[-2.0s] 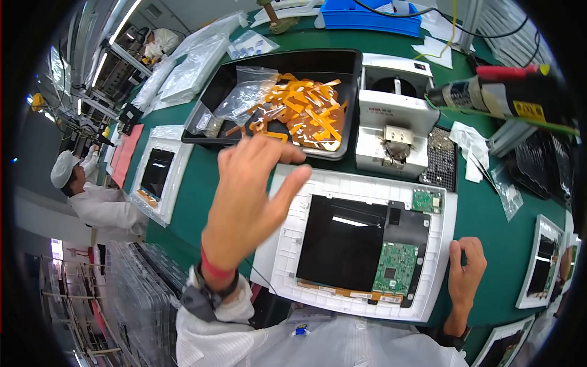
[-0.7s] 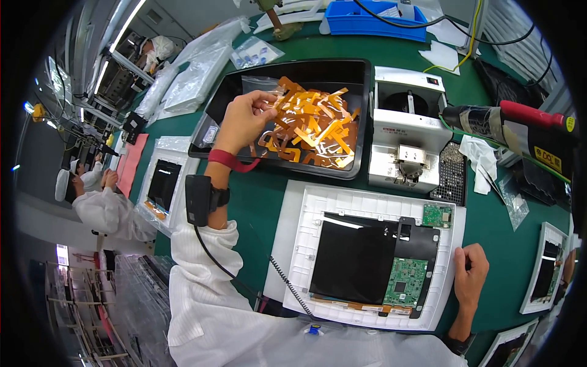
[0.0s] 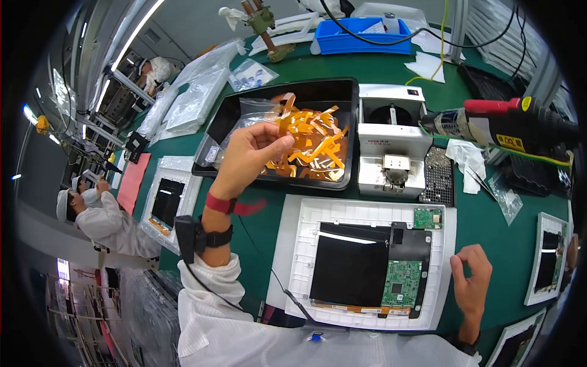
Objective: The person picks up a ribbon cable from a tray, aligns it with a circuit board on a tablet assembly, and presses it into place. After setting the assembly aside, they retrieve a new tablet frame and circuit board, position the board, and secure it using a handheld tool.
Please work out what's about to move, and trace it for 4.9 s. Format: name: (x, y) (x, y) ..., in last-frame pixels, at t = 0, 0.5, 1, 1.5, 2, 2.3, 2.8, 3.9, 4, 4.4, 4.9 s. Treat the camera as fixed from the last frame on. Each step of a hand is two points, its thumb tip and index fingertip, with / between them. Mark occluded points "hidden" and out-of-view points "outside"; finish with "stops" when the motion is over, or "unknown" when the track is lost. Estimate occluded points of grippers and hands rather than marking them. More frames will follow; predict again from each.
orange flat ribbon cable: (285, 117) (400, 222) (404, 223) (392, 272) (397, 255) (406, 249) (410, 244) (408, 252) stops
left hand: (291, 140)/(288, 139) (380, 261)/(374, 253) (378, 252)/(375, 245) (368, 258)/(371, 253) (376, 253)/(378, 249) (387, 258)/(389, 255) (384, 252)/(383, 249) (384, 265)/(372, 256) stops
right hand: (457, 256)/(464, 260) (388, 264)/(386, 251) (420, 234)/(408, 226) (413, 247)/(403, 237) (410, 252)/(407, 235) (425, 238)/(420, 236) (430, 232)/(428, 233) (427, 242)/(429, 238) stops

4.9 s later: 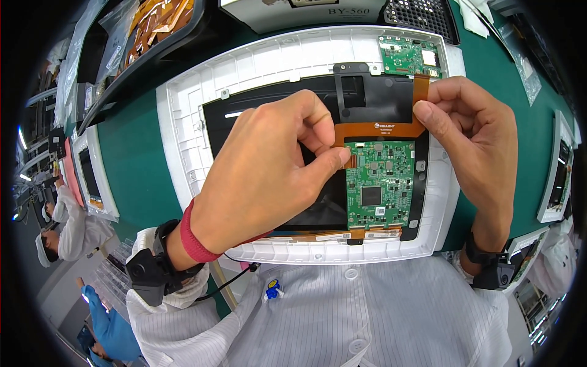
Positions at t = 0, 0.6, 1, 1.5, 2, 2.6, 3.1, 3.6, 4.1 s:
orange flat ribbon cable: (384, 128) (384, 129) (384, 128) (383, 129) (382, 130) (385, 127) (407, 136) (412, 126) (407, 138)
left hand: (340, 154)/(312, 145) (341, 155)/(313, 147) (339, 154)/(313, 145) (355, 154)/(324, 144) (349, 158)/(319, 132) (303, 184)/(314, 160) (388, 144)/(384, 110) (390, 138)/(385, 127) (386, 135)/(381, 129)
right hand: (420, 108)/(424, 103) (420, 108)/(424, 103) (419, 108)/(423, 103) (418, 110)/(423, 107) (417, 109)/(423, 108) (422, 108)/(425, 86) (415, 119)/(415, 105) (428, 118)/(422, 100) (435, 127)/(423, 98)

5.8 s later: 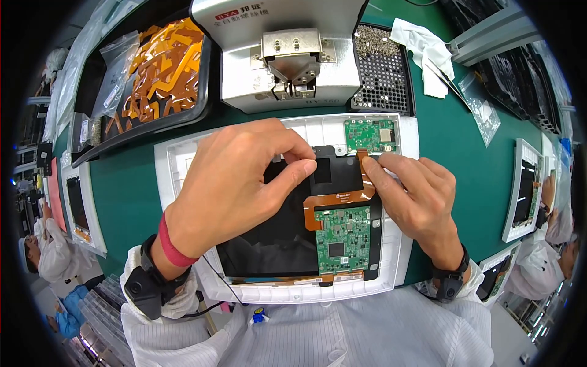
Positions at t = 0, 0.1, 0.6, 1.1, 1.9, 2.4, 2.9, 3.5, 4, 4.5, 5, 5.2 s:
orange flat ribbon cable: (346, 197) (346, 197) (346, 197) (345, 198) (347, 196) (366, 195) (366, 188) (345, 201) (351, 200) (363, 198) (358, 197) (357, 198)
left hand: (304, 167)/(298, 157) (309, 171)/(305, 160) (318, 176)/(315, 163) (319, 176)/(318, 161) (332, 187)/(332, 171) (351, 198)/(339, 191) (353, 197)/(338, 192) (331, 180)/(324, 172) (339, 185)/(331, 174) (347, 198)/(332, 192) (344, 194)/(328, 188) (341, 194)/(328, 186)
right hand: (378, 175)/(373, 161) (377, 175)/(376, 161) (380, 177)/(375, 158) (380, 178)/(375, 159) (378, 175)/(367, 158) (379, 179)/(372, 160) (383, 182)/(385, 179) (371, 176)/(380, 190) (374, 175)/(381, 201) (378, 173)/(380, 194) stops

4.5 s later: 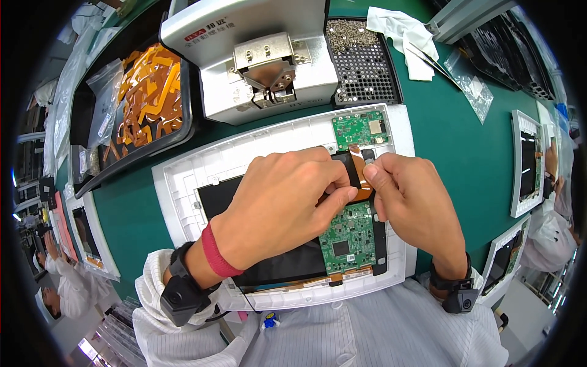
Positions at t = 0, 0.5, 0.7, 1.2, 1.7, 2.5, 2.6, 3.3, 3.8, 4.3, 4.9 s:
orange flat ribbon cable: (361, 194) (355, 194) (354, 194) (350, 195) (346, 195) (346, 195) (346, 195) (345, 194) (345, 195) (348, 195) (342, 194)
left hand: (345, 196)/(329, 192) (340, 193)/(325, 188) (338, 192)/(324, 187) (335, 186)/(330, 172) (336, 181)/(335, 154) (337, 177)/(343, 148) (338, 176)/(345, 148) (337, 173)/(346, 148) (335, 172)/(348, 152) (329, 178)/(350, 158) (258, 192)/(236, 200)

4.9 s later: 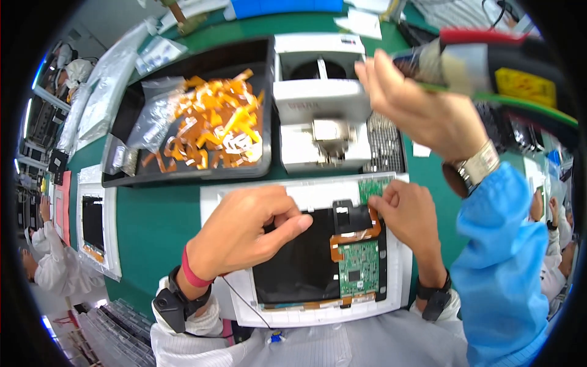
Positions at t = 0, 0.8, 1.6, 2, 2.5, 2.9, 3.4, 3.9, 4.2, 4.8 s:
orange flat ribbon cable: (356, 236) (356, 236) (356, 236) (356, 236) (356, 236) (356, 236) (346, 232) (332, 222) (336, 225) (446, 239)
white-framed tablet assembly with circuit boards: (310, 254) (310, 254) (310, 254) (310, 254) (310, 254) (310, 254) (312, 247) (298, 243) (299, 243) (396, 268)
left hand: (308, 223)/(286, 228) (251, 211)/(229, 231) (252, 211)/(232, 232) (251, 211)/(229, 233) (249, 208)/(226, 231) (249, 209)/(225, 231) (215, 206)/(198, 221) (212, 215)/(195, 227) (199, 215)/(191, 227) (299, 271)/(313, 225)
right hand: (376, 198)/(392, 205) (370, 200)/(384, 205) (372, 199)/(384, 203) (379, 197)/(396, 199) (379, 200)/(397, 202) (379, 229)/(399, 228) (393, 265)/(401, 263) (382, 261)/(386, 260) (385, 268)/(391, 268) (474, 259)/(473, 259)

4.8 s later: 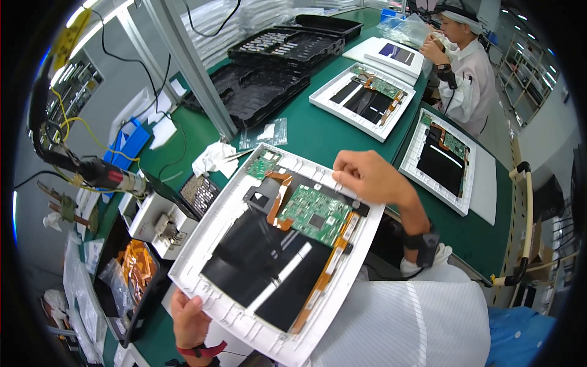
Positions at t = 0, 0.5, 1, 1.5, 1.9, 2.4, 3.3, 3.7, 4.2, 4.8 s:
orange flat ribbon cable: (278, 199) (265, 146) (300, 117) (490, 142) (504, 165) (491, 152) (326, 149) (372, 134) (494, 157) (497, 172)
white-framed tablet assembly with circuit boards: (278, 250) (274, 187) (317, 162) (492, 174) (504, 191) (492, 185) (359, 175) (394, 171) (495, 184) (497, 196)
left hand: (196, 299)/(197, 273) (229, 254)/(225, 238) (287, 235)/(272, 215) (316, 263)/(317, 245) (315, 263)/(319, 252) (341, 257)/(345, 242) (329, 218)/(327, 200) (364, 219)/(363, 198) (354, 259)/(356, 255) (350, 263)/(351, 260)
right hand: (335, 176)/(340, 175) (371, 203)/(361, 208) (383, 202)/(374, 207) (513, 219)/(508, 219) (524, 228)/(519, 227) (522, 224)/(517, 224) (422, 214)/(413, 206) (442, 219)/(438, 207) (494, 224)/(495, 221) (494, 225)/(497, 222)

